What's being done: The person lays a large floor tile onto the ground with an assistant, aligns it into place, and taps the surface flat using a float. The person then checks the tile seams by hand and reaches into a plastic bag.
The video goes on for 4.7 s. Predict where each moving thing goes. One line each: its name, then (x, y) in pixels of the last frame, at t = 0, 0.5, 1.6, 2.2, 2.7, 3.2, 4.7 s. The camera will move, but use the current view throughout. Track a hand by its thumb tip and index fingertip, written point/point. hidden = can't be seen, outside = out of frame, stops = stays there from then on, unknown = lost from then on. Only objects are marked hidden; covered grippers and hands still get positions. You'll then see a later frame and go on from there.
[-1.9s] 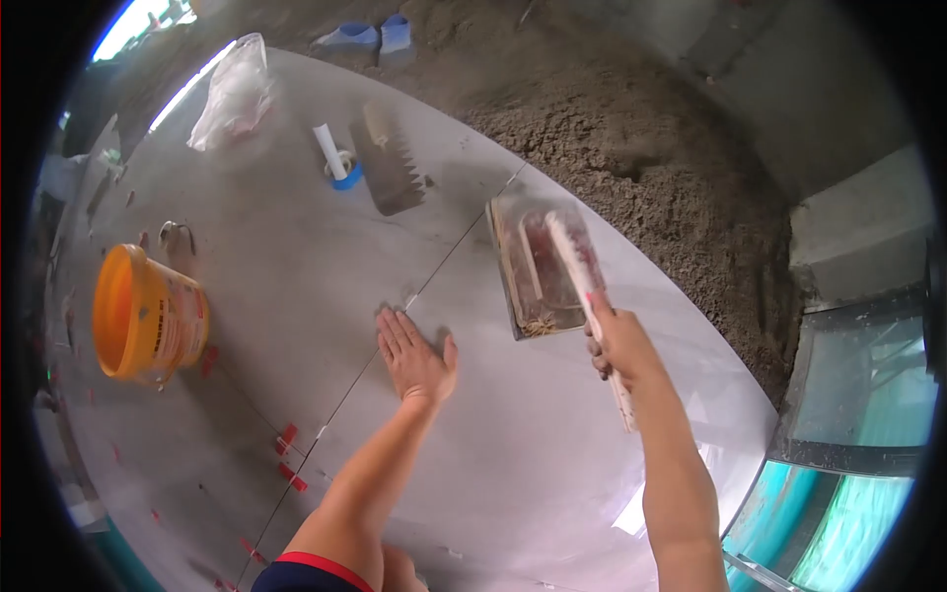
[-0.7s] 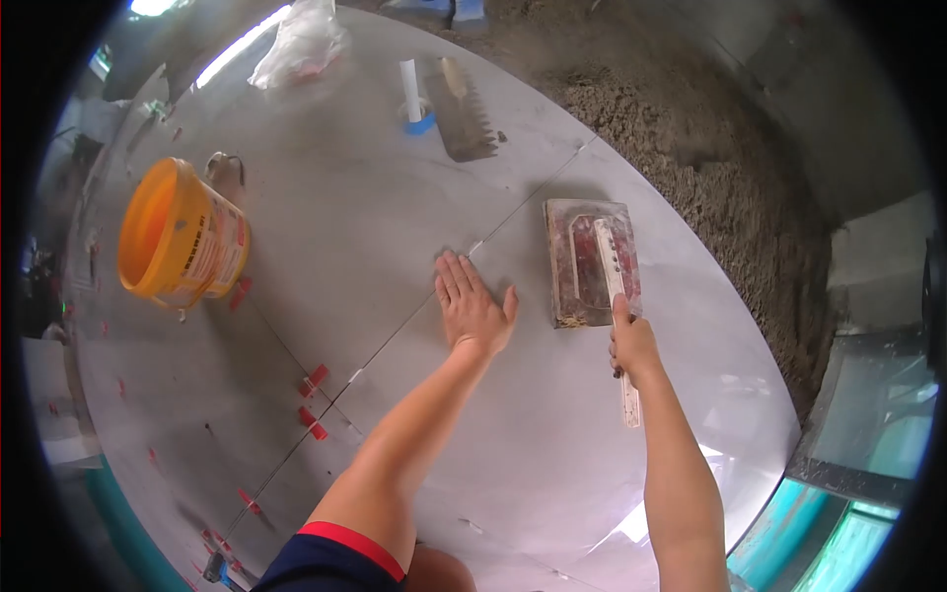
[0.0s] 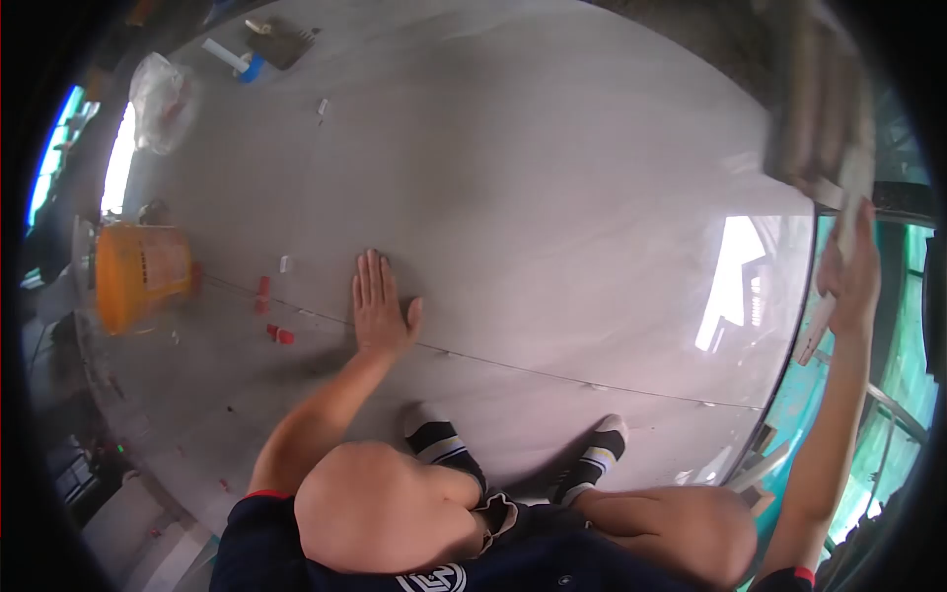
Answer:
rectangular rubber tile float with white handle: (821, 107) (613, 275) (728, 315) (866, 166) (885, 159) (769, 258) (786, 301)
left hand: (415, 294)/(379, 255) (428, 306)/(397, 263) (590, 304)/(584, 229) (620, 295)/(611, 232) (624, 297)/(620, 234) (621, 298)/(622, 237) (626, 292)/(628, 238)
right hand: (851, 217)/(835, 201) (638, 328)/(634, 354) (723, 367)/(697, 390) (846, 231)/(821, 242) (873, 209)/(847, 222) (772, 288)/(746, 310) (791, 323)/(763, 339)

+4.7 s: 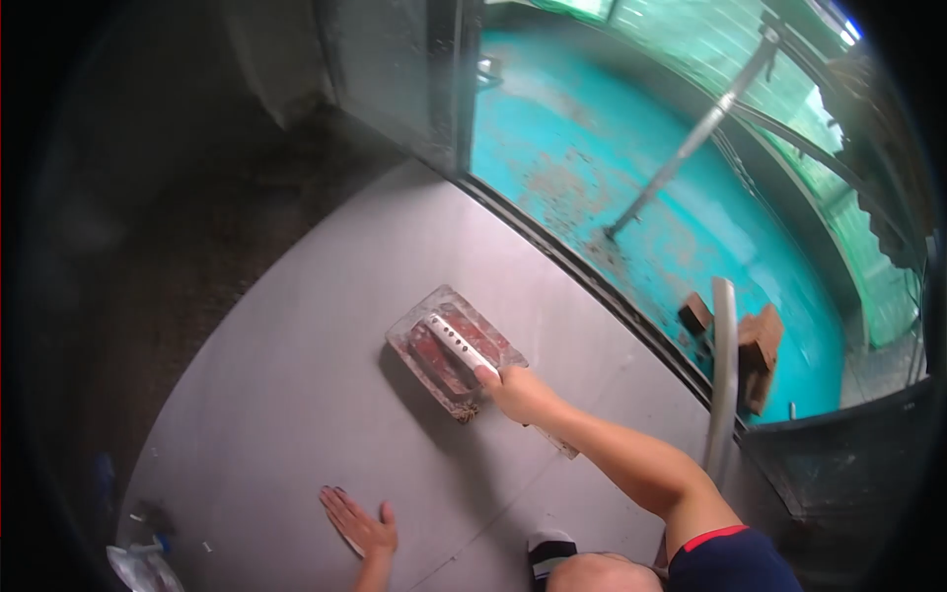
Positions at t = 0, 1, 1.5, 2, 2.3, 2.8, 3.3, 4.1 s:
rectangular rubber tile float with white handle: (454, 351) (403, 407) (203, 319) (283, 567) (303, 540) (237, 556) (184, 582) outside
left hand: (381, 501)/(331, 486) (317, 578)/(286, 556) outside outside outside outside outside unknown
right hand: (474, 360)/(492, 389) (438, 408)/(465, 423) (273, 374)/(318, 351) (289, 560)/(324, 565) (336, 554)/(357, 546) (277, 584)/(308, 580) outside outside/(289, 587)

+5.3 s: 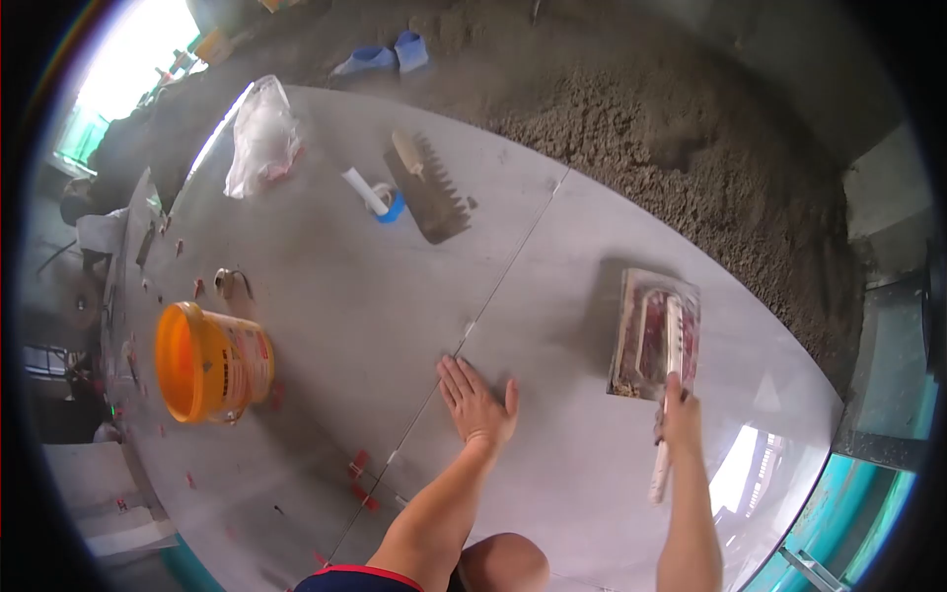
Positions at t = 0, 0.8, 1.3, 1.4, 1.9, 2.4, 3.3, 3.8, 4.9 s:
rectangular rubber tile float with white handle: (656, 334) (686, 212) (598, 239) (671, 203) (611, 322) (795, 404) (821, 484) (785, 465) (715, 569)
right hand: (681, 373)/(668, 405) (725, 309)/(700, 355) (655, 308)/(646, 359) (692, 336)/(666, 379) (644, 355)/(635, 392) (774, 457)/(764, 458) (828, 501)/(807, 511) (794, 482)/(769, 492) (707, 586)/(678, 586)

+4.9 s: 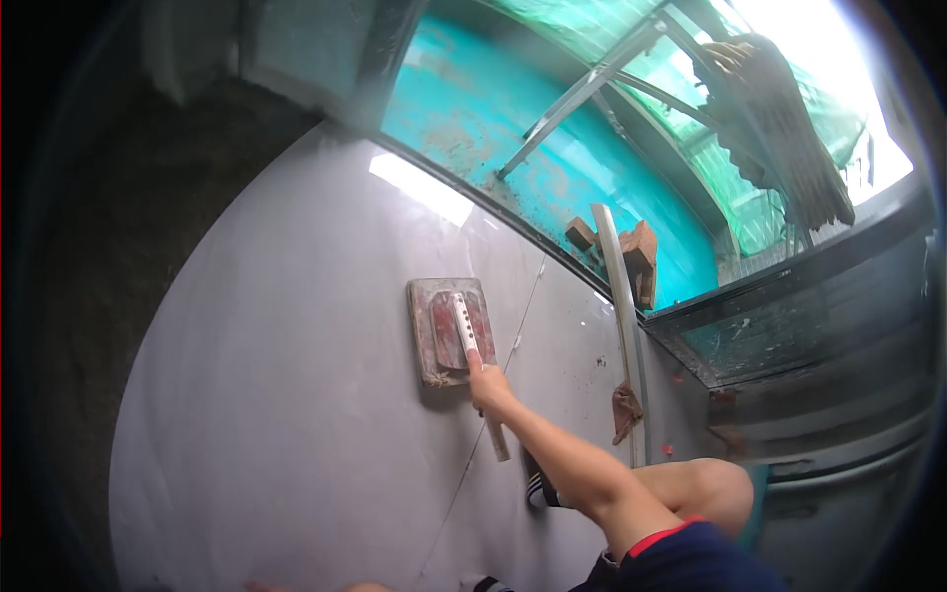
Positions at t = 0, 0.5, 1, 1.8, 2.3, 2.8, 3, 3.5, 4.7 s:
rectangular rubber tile float with white handle: (451, 332) (354, 368) (296, 492) outside (354, 591) outside outside outside (312, 104)
right hand: (472, 345)/(471, 378) (406, 396)/(425, 406) (325, 484)/(365, 468) outside/(397, 570) (363, 578)/(379, 553) outside/(359, 573) outside outside (343, 156)/(345, 166)

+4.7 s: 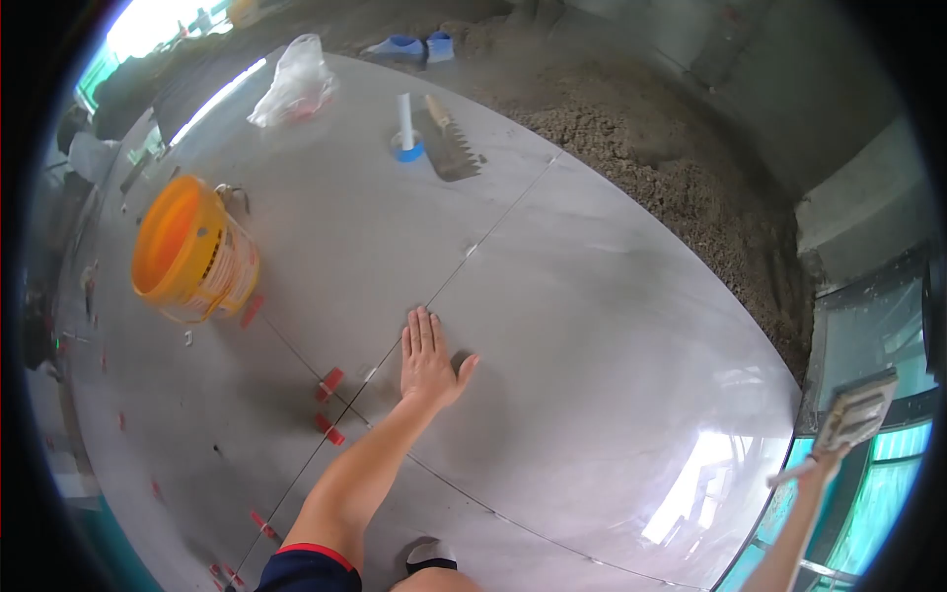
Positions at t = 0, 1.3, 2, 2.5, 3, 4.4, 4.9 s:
rectangular rubber tile float with white handle: (857, 413) (694, 499) (692, 491) (817, 483) (748, 434) (827, 481) (726, 473)
left hand: (471, 355)/(429, 316) (552, 538)/(568, 484) (607, 472)/(618, 452) (601, 525)/(609, 489) (619, 482)/(612, 451) (603, 477)/(604, 449) (589, 523)/(610, 493)
right hand: (837, 441)/(821, 440) (702, 527)/(681, 548) (679, 521)/(651, 531) (796, 527)/(775, 532) (748, 452)/(723, 464) (810, 512)/(786, 518) (724, 488)/(698, 496)

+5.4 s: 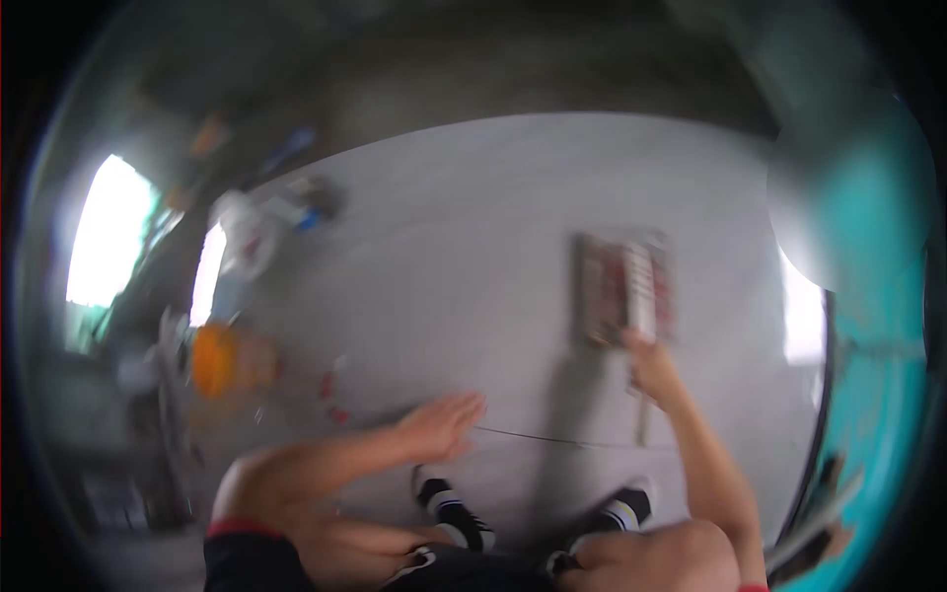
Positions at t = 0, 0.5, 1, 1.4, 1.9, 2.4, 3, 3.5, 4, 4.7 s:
rectangular rubber tile float with white handle: (626, 289) (724, 238) (482, 246) (413, 276) (414, 240) (450, 255) (487, 254) (499, 251) (499, 250) (483, 219)
left hand: (470, 446)/(478, 408) (389, 340)/(356, 333) (383, 325)/(351, 317) (392, 345)/(364, 332) (407, 381)/(373, 366) (402, 374)/(372, 360) (375, 389)/(353, 375) (358, 390)/(334, 376) (361, 395)/(337, 373) (421, 396)/(416, 354)
right hand: (632, 331)/(626, 350) (800, 273)/(801, 300) (522, 263)/(547, 289) (465, 283)/(483, 313) (475, 229)/(498, 262) (500, 252)/(518, 283) (542, 253)/(564, 281) (552, 253)/(572, 279) (551, 254)/(569, 278) (536, 223)/(546, 252)

